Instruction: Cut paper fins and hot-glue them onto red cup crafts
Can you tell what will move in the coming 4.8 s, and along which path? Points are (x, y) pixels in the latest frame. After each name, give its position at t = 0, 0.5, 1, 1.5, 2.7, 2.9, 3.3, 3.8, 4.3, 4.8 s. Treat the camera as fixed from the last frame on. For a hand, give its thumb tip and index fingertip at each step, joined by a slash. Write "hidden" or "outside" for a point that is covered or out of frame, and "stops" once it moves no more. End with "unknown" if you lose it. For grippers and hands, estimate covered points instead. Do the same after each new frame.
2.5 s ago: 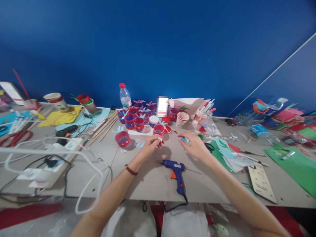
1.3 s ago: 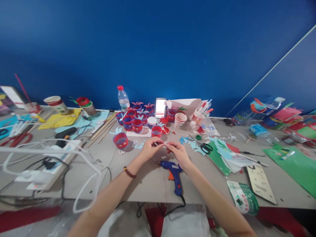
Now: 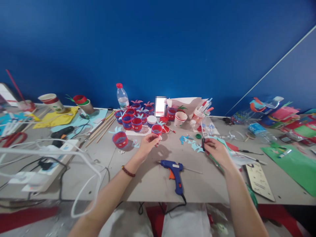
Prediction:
black-handled scissors: (203, 141) (174, 142) (176, 143) (177, 143) (169, 150) stops
small red paper piece: (160, 137) (165, 146) (167, 147) (168, 146) (163, 139) stops
left hand: (161, 138)/(158, 139) (167, 147)/(164, 147) (168, 148)/(167, 151) (168, 147)/(166, 149) (164, 140)/(160, 140) (164, 140)/(161, 140) (164, 140)/(161, 139) (165, 139)/(161, 141) stops
right hand: (204, 143)/(204, 143) (167, 146)/(173, 143) (168, 147)/(175, 145) (169, 148)/(175, 144) (163, 154)/(170, 152) stops

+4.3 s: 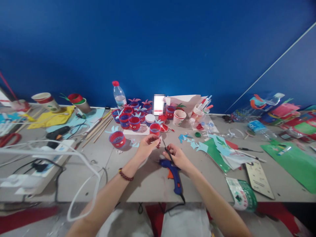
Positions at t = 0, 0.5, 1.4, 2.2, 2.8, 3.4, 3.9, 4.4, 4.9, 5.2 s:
left hand: (162, 140)/(159, 141) (162, 140)/(159, 141) (160, 139)/(158, 141) (161, 140)/(158, 142) (161, 142)/(158, 148) (162, 140)/(162, 146) (163, 141)/(158, 149) (160, 143)/(154, 149) (160, 141)/(159, 147) (159, 141)/(155, 148)

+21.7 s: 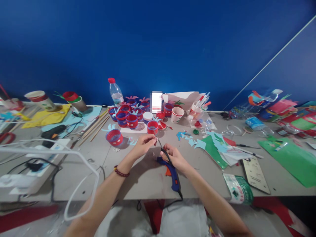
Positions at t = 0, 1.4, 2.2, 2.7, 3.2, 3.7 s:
black-handled scissors: (163, 149) (162, 149) (169, 145) (173, 143) (176, 145) (172, 144)
right hand: (159, 152)/(165, 154) (158, 155)/(166, 155) (163, 147)/(171, 148) (175, 148)/(177, 147) (176, 151)/(180, 147) (173, 147)/(174, 145)

